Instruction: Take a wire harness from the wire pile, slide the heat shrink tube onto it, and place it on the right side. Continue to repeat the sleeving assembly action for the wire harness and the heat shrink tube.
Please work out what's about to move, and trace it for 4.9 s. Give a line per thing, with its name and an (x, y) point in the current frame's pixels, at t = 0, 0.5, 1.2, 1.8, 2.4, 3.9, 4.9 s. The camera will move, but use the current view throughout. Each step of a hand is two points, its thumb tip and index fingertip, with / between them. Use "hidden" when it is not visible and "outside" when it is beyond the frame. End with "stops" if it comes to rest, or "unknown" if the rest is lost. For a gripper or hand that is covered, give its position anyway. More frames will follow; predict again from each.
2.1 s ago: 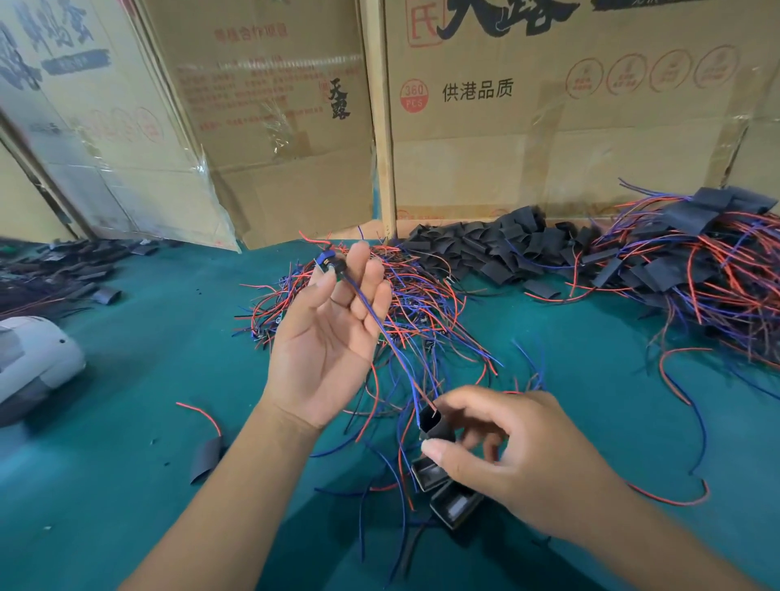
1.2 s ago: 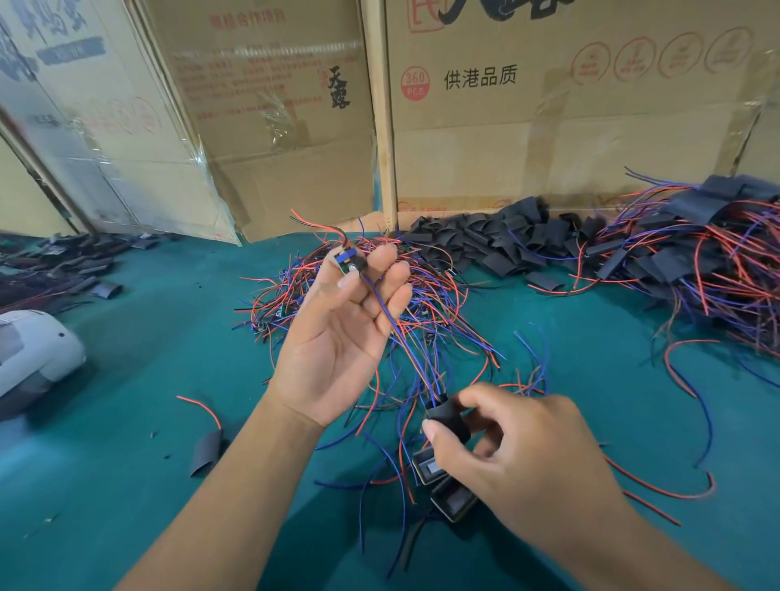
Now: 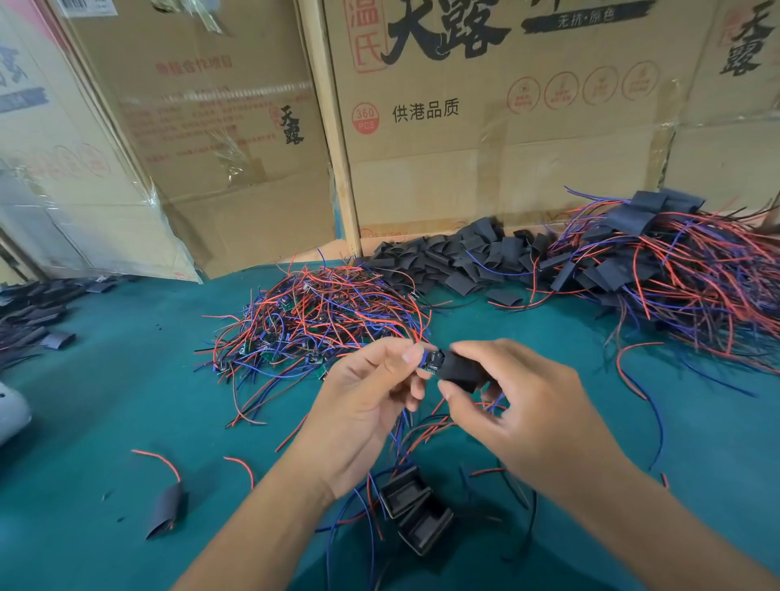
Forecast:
black heat shrink tube: (463, 370) (452, 370) (451, 378) (449, 376) (652, 140) (595, 249) (595, 249)
wire harness with small circuit board: (431, 361) (438, 368) (443, 378) (445, 376) (652, 141) hidden hidden
wire harness with small circuit board: hidden hidden hidden hidden hidden (336, 340) (358, 355)
left hand: (419, 355)/(431, 358) (434, 370)/(425, 375) (433, 381)/(435, 390) (437, 373)/(442, 384) (414, 367)/(432, 366) (331, 327)/(334, 373) (390, 351)/(376, 309)
right hand: (448, 387)/(453, 356) (447, 385)/(447, 348) (445, 396)/(440, 353) (455, 387)/(453, 370) (672, 151)/(674, 142) (332, 328)/(365, 341) (446, 275)/(460, 281)

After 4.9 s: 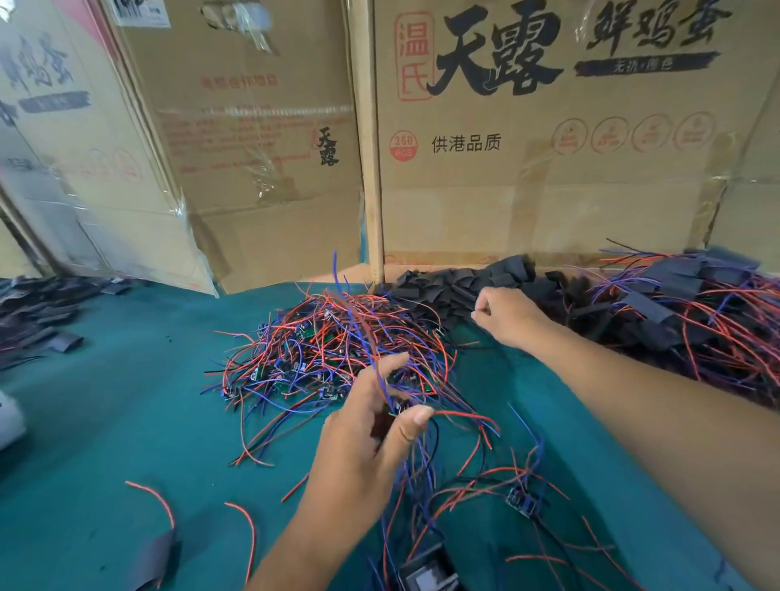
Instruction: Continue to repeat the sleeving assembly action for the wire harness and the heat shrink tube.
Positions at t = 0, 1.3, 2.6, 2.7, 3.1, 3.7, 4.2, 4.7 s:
wire harness with small circuit board: (390, 412) (380, 409) (411, 407) (414, 409) (412, 416) (390, 394) (390, 400) (385, 434)
black heat shrink tube: hidden hidden (464, 466) (468, 476) (457, 497) (576, 421) (489, 505) (490, 524)
left hand: (428, 413)/(412, 359) (405, 393)/(395, 363) (424, 400)/(433, 398) (427, 402)/(434, 402) (445, 424)/(427, 421) (402, 387)/(390, 406) (418, 395)/(401, 404) (458, 452)/(477, 434)
right hand: (474, 314)/(488, 321) (437, 314)/(444, 309) (471, 491)/(446, 453) (456, 507)/(438, 467) (439, 517)/(430, 501) (550, 441)/(542, 387) (468, 527)/(474, 513) (468, 548)/(473, 515)

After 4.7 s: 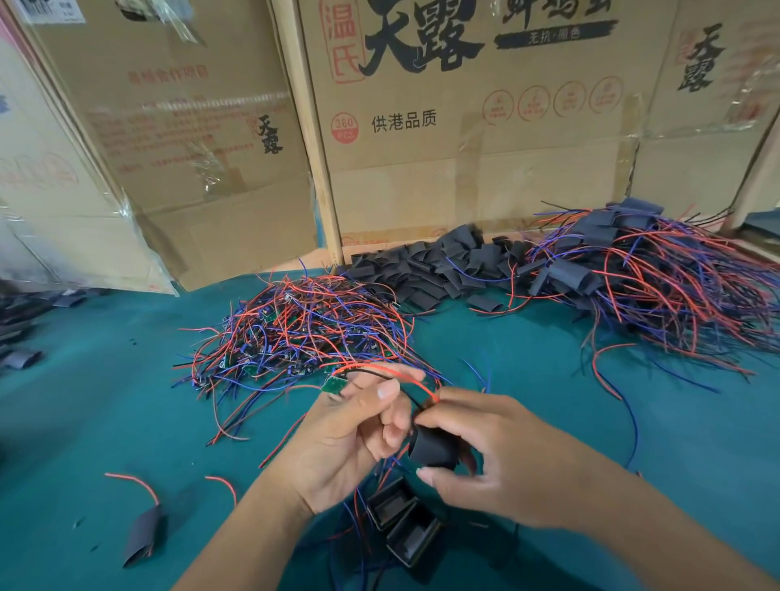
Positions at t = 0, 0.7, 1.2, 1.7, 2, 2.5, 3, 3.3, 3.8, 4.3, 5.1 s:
wire harness with small circuit board: (335, 384) (293, 366) (291, 368) (294, 369) (300, 369) (340, 388) (386, 372) (394, 383) (429, 403) (436, 401) (434, 406)
black heat shrink tube: (434, 447) (473, 383) (457, 410) (448, 425) (441, 420) (446, 413) (494, 374) (496, 389) (468, 403) (462, 408) (458, 412)
left hand: (397, 387)/(418, 375) (371, 353)/(378, 362) (368, 352)/(381, 360) (369, 353)/(384, 360) (377, 357)/(391, 364) (420, 399)/(433, 392) (393, 358)/(389, 386) (412, 382)/(402, 385) (431, 402)/(426, 393) (427, 402)/(427, 393) (439, 416)/(431, 404)
right hand: (416, 467)/(421, 443) (458, 407)/(450, 383) (449, 436)/(431, 411) (436, 454)/(423, 404) (422, 443)/(426, 419) (433, 406)/(438, 425) (473, 376)/(484, 392) (468, 401)/(462, 392) (456, 423)/(431, 366) (446, 433)/(429, 387) (436, 432)/(438, 403)

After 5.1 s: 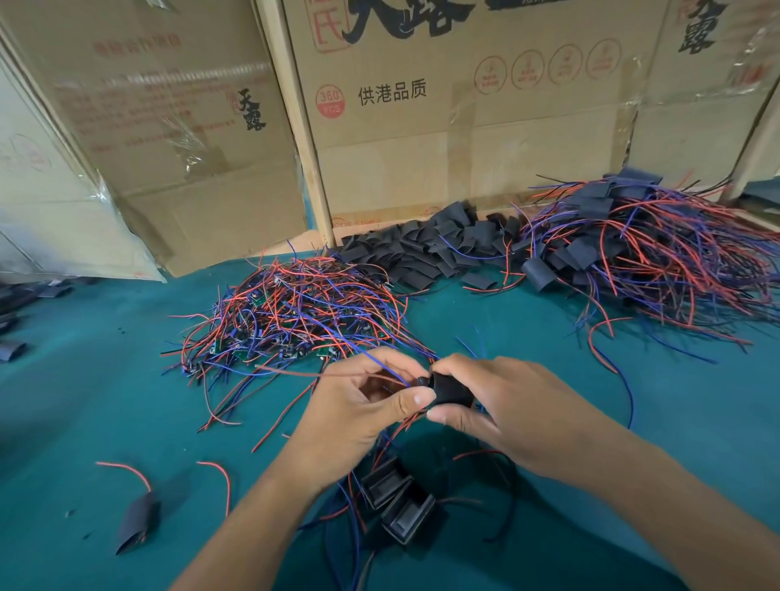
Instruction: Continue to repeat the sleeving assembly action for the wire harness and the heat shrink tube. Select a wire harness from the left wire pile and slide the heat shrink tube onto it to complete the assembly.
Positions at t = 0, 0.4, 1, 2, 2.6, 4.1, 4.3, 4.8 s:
wire harness with small circuit board: (427, 385) (429, 386) (435, 389) (548, 216) (593, 200) hidden hidden hidden
black heat shrink tube: (451, 390) (449, 389) (446, 392) (551, 213) (590, 200) hidden hidden hidden
wire harness with small circuit board: hidden hidden hidden hidden hidden (392, 311) (401, 303) (461, 258)
left hand: (432, 395)/(424, 383) (421, 381)/(420, 383) (432, 389)/(427, 387) (379, 356)/(401, 357) (362, 351)/(378, 357) (332, 363)/(333, 379) (332, 363)/(333, 376) (374, 371)/(379, 377)
right hand: (428, 410)/(432, 382) (429, 406)/(427, 372) (422, 403)/(432, 379) (541, 222)/(534, 211) (609, 194)/(616, 190) (400, 315)/(411, 309) (399, 306)/(415, 308) (460, 257)/(447, 277)

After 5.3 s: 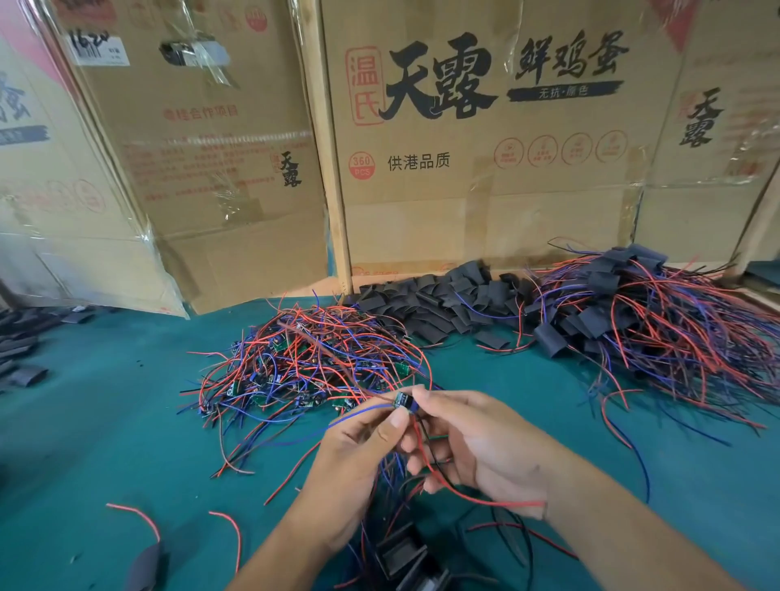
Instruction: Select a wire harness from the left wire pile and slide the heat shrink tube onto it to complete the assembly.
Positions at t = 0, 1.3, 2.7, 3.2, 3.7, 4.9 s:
wire harness with small circuit board: (405, 401) (387, 393) (331, 367) (348, 368) (369, 379) (307, 359)
black heat shrink tube: hidden (420, 338) (449, 448) (420, 458) (428, 444) (450, 475)
left hand: (415, 412)/(425, 413) (382, 393)/(405, 388) (323, 369)/(353, 359) (342, 373)/(372, 358) (373, 383)/(390, 375) (306, 357)/(324, 358)
right hand: (410, 390)/(392, 424) (439, 332)/(437, 351) (452, 466)/(439, 421) (422, 477)/(416, 429) (425, 469)/(428, 419) (463, 475)/(432, 469)

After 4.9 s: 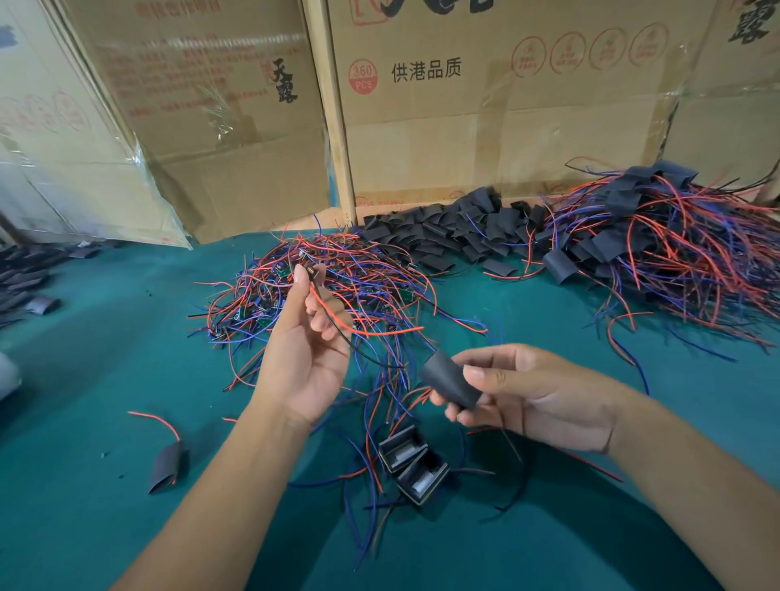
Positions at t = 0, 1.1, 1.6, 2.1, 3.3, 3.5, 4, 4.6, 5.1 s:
wire harness with small circuit board: (307, 272) (303, 266) (309, 264) (314, 268) (318, 271) (315, 268) (329, 272) (370, 291) (374, 301)
black heat shrink tube: (451, 380) (430, 408) (422, 406) (432, 393) (440, 385) (441, 384) (440, 387) (437, 383) (433, 388)
left hand: (306, 270)/(324, 270) (311, 267)/(324, 269) (318, 270)/(333, 272) (317, 273)/(338, 270) (329, 272)/(347, 273) (329, 273)/(346, 272) (329, 273)/(349, 275) (388, 297)/(370, 294) (392, 305)/(370, 305)
right hand: (463, 379)/(434, 377) (442, 405)/(410, 407) (434, 406)/(396, 406) (443, 393)/(400, 390) (451, 377)/(406, 385) (452, 376)/(407, 384) (456, 381)/(408, 390) (450, 376)/(416, 384) (436, 372)/(430, 374)

